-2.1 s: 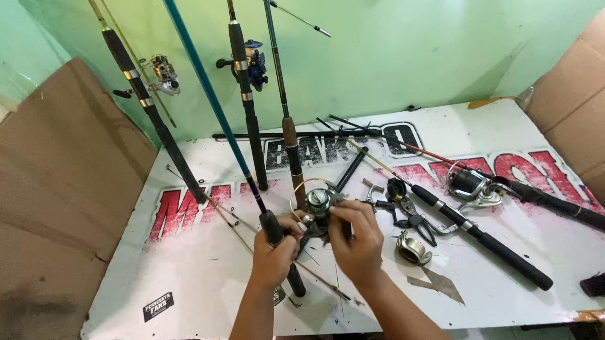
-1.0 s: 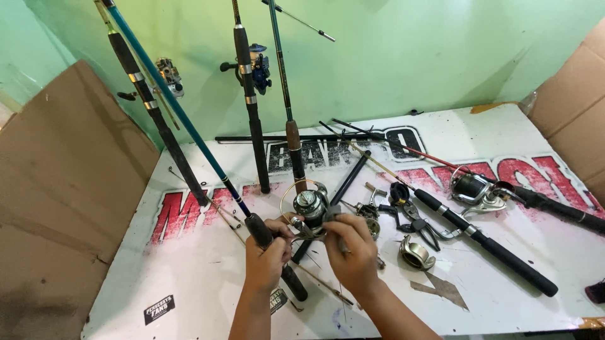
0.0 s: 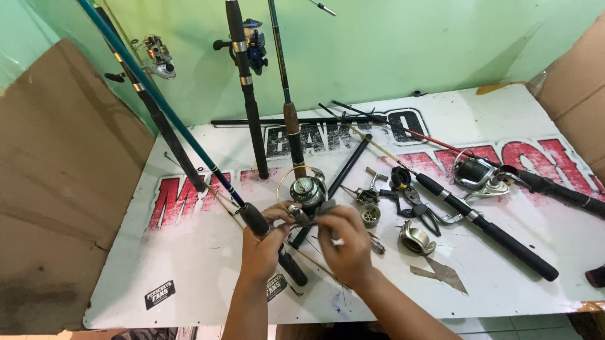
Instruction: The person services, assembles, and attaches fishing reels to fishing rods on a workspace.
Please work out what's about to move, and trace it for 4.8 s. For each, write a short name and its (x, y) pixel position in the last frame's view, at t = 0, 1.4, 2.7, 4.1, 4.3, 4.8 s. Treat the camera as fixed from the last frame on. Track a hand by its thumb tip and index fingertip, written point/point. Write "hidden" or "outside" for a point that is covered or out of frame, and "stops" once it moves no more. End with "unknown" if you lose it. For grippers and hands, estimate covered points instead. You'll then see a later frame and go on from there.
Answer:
small grey cloth: (327, 210) (328, 209) (342, 207) (335, 219) (330, 213) (332, 220)
left hand: (285, 230)/(290, 221) (285, 230)/(289, 225) (288, 235)/(292, 230) (285, 236)/(285, 231) (285, 237)/(286, 233) (288, 237)/(288, 236)
right hand: (322, 225)/(320, 218) (325, 224)/(324, 215) (338, 212)/(341, 204) (329, 230)/(330, 221) (322, 230)/(321, 219) (323, 234)/(324, 226)

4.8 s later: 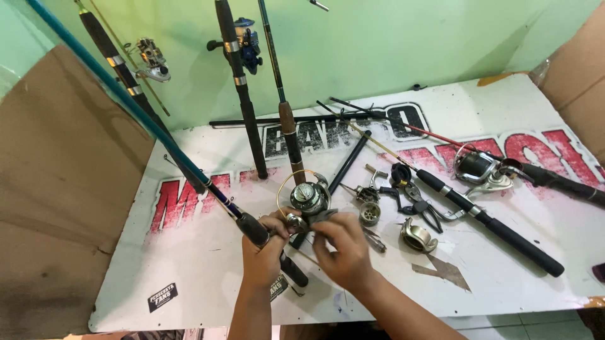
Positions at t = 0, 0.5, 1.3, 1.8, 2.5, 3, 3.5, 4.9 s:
small grey cloth: (326, 218) (331, 217) (329, 219) (323, 217) (333, 215) (333, 212) (296, 234) hidden
left hand: (284, 237)/(283, 236) (282, 235)/(281, 235) (286, 238)/(287, 237) (286, 235)/(287, 232) (282, 236)/(282, 234) (284, 235)/(280, 232) (287, 225)/(284, 217) (281, 228)/(280, 223)
right hand: (318, 233)/(318, 225) (324, 228)/(326, 221) (318, 234)/(319, 227) (317, 233)/(315, 228) (326, 226)/(328, 220) (327, 224)/(329, 218) (299, 236)/(300, 225) (283, 253)/(283, 247)

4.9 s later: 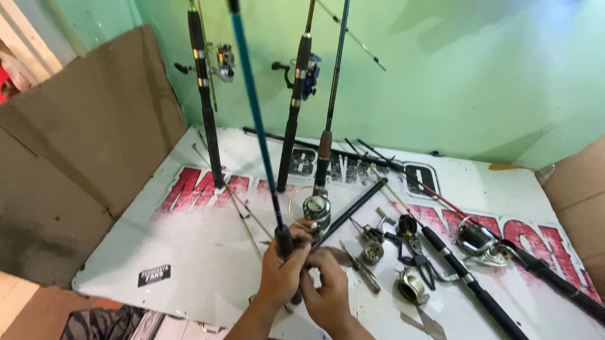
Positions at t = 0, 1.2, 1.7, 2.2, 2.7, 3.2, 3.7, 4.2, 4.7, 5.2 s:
teal fishing rod with silver spinning reel: (284, 241) (297, 237) (291, 231) (288, 230) (282, 236) (281, 239) (292, 244) (286, 243) (294, 251) (290, 242)
small grey cloth: hidden hidden hidden hidden (351, 265) (343, 266) (336, 268) (334, 276) (377, 249) (384, 255)
left hand: (305, 245)/(306, 240) (317, 245)/(318, 239) (316, 246)/(318, 234) (314, 247)/(315, 233) (311, 254)/(315, 237) (314, 249)/(312, 237) (322, 254)/(322, 240) (318, 253)/(317, 240) (324, 268)/(324, 240) (325, 261)/(305, 213)
right hand: (302, 269)/(304, 263) (315, 259)/(320, 256) (329, 261)/(331, 251) (332, 264)/(335, 252) (355, 256)/(359, 246) (321, 278)/(325, 266) (323, 290)/(323, 278) (324, 293)/(328, 283) (350, 256)/(365, 242) (364, 250)/(377, 236)

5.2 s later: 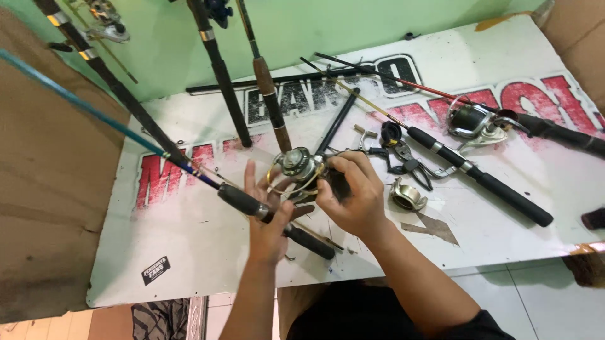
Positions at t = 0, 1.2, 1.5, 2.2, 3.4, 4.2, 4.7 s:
teal fishing rod with silver spinning reel: (240, 200) (212, 209) (215, 206) (217, 199) (213, 200) (213, 207) (215, 202)
small grey cloth: (338, 182) (337, 204) stops
small metal screwdriver: hidden (344, 183) (343, 190) (348, 160) (340, 168) (333, 185) (338, 182)
left hand: (289, 204)/(252, 161) (263, 214)/(247, 185) (265, 214)/(247, 171) (263, 216)/(258, 172) (258, 211)/(253, 188) (261, 216)/(254, 204) (261, 213)/(256, 206)
right hand: (323, 181)/(332, 161) (362, 202)/(363, 197) (338, 203)/(352, 193) (343, 169)/(346, 169) (334, 183)/(325, 165) (345, 196)/(334, 181) (345, 189)/(336, 181)

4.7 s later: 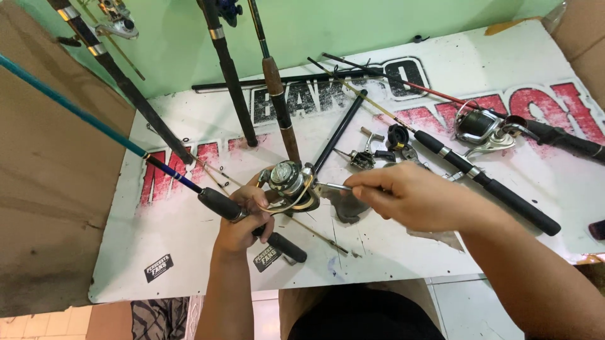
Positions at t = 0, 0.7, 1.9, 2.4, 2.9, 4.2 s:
teal fishing rod with silver spinning reel: (220, 204) (225, 191) (218, 192) (255, 173) (316, 164) (296, 148)
small metal screwdriver: (346, 188) (347, 185) (347, 177) (341, 189) (366, 205) (340, 208)
left hand: (266, 216)/(261, 209) (261, 209)/(265, 196) (257, 210)/(261, 181) (280, 190)/(290, 172) (317, 175)/(305, 148) (251, 193)/(239, 163)
right hand: (352, 195)/(344, 187) (352, 195)/(343, 179) (341, 188)/(340, 173) (320, 225)/(322, 188) (346, 213)/(348, 199) (337, 227)/(325, 191)

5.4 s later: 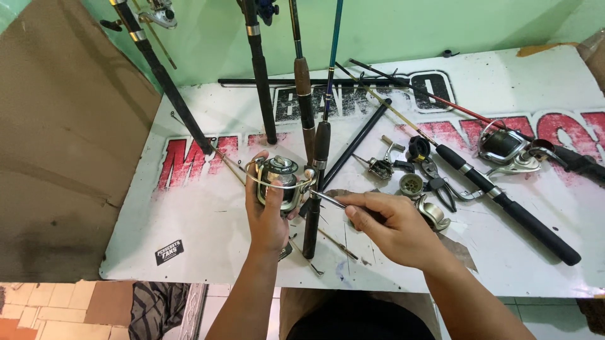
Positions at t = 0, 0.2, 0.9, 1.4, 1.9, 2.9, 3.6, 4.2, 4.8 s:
teal fishing rod with silver spinning reel: (322, 142) (324, 141) (330, 140) (335, 140) (335, 138) (334, 137) stops
small metal screwdriver: (348, 207) (345, 205) (349, 199) (354, 196) (351, 197) (351, 194) (353, 194) (354, 194) (341, 176)
left hand: (275, 180)/(265, 153) (278, 178)/(265, 151) (292, 180)/(275, 147) (297, 179)/(281, 145) (292, 173)/(279, 144) (291, 175)/(277, 145) (295, 181)/(278, 150) (315, 189)/(282, 151) (315, 192)/(276, 152)
right hand: (349, 212)/(340, 201) (353, 207)/(339, 207) (358, 204)/(347, 206) (359, 207)/(353, 193) (354, 202)/(361, 208) (362, 204)/(356, 192) (373, 209)/(360, 194) (358, 199)/(356, 191) (333, 191)/(330, 167)

